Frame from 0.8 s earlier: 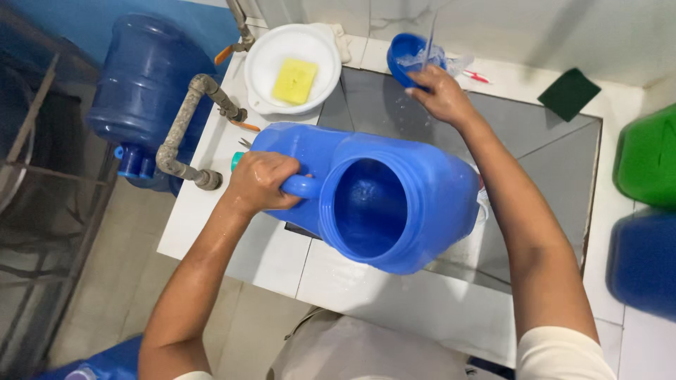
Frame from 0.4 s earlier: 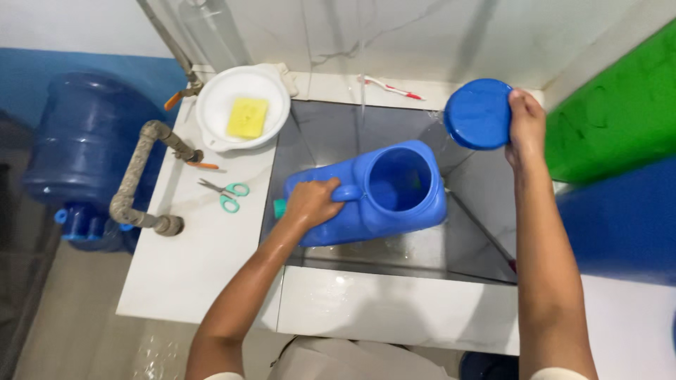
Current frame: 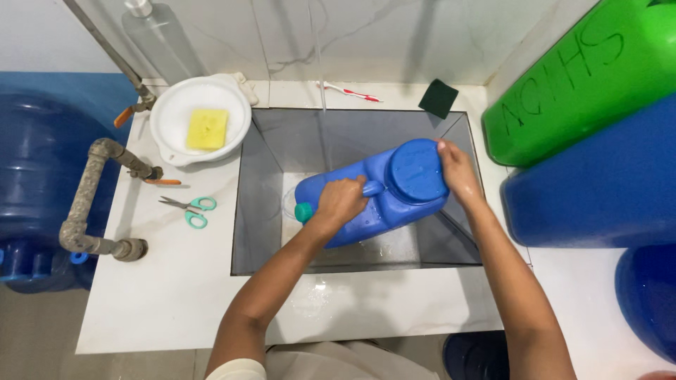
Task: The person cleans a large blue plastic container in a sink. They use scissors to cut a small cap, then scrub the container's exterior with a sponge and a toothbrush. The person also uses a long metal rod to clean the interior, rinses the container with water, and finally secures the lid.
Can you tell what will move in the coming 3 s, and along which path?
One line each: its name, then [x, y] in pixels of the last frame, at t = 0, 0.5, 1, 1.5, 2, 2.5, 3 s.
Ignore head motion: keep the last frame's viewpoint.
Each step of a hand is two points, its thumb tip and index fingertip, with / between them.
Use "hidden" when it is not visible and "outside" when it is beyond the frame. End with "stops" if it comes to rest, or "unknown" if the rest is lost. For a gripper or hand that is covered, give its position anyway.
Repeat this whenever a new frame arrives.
large blue plastic jerry can: [370, 197] [375, 191] [377, 198] [379, 191] [381, 194] [353, 204] [331, 186]
round blue screw lid: [419, 170] [427, 166] [428, 186] [426, 167] [430, 181] [383, 163] [327, 133]
left hand: [363, 194]/[359, 187] [378, 189]/[377, 181] [372, 192]/[375, 185] [375, 187]/[375, 180] [370, 185]/[371, 180] [361, 202]/[343, 193] [304, 165]/[291, 157]
right hand: [443, 143]/[439, 137] [406, 190]/[409, 143] [418, 214]/[401, 173] [412, 186]/[413, 146] [406, 191]/[399, 148] [333, 105]/[328, 111] [316, 108]/[311, 115]

